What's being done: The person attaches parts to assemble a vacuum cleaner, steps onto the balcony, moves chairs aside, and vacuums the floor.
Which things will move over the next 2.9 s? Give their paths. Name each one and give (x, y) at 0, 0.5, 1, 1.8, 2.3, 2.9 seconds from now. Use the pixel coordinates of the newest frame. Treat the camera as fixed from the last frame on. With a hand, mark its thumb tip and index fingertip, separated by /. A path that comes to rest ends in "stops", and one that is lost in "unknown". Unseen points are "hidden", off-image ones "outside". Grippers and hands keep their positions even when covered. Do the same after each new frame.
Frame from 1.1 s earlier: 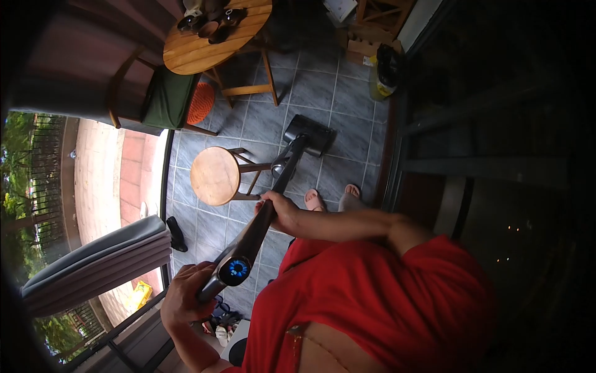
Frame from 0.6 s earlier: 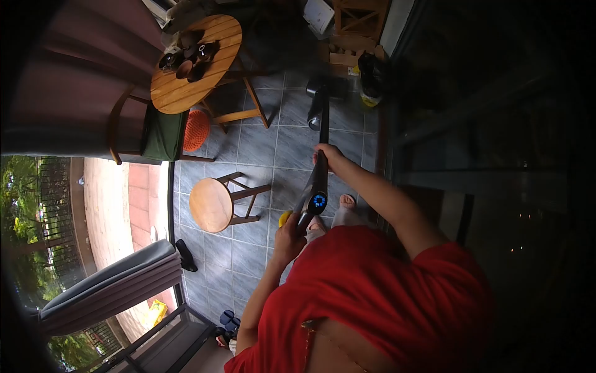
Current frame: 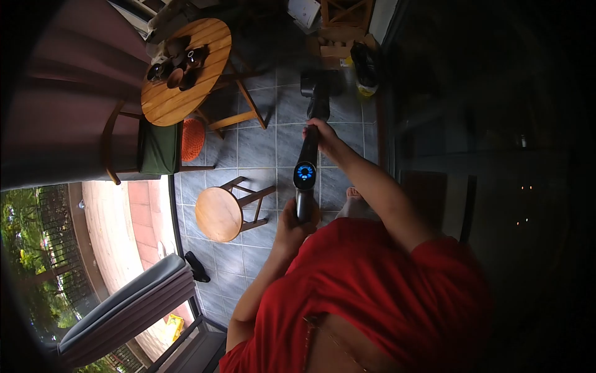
dark gray stick vacuum cleaner: (312, 142) (228, 219) (224, 229) (189, 195) (237, 137) (250, 106)
left hand: (316, 227)/(312, 209) (181, 299)/(179, 271) (169, 305)/(170, 282) (140, 251)/(139, 226) (184, 93)/(193, 78) (175, 101)/(162, 91)
right hand: (308, 122)/(308, 126) (238, 199)/(239, 204) (241, 206)/(240, 208) (220, 163)/(218, 165) (266, 107)/(261, 134) (264, 113)/(269, 129)

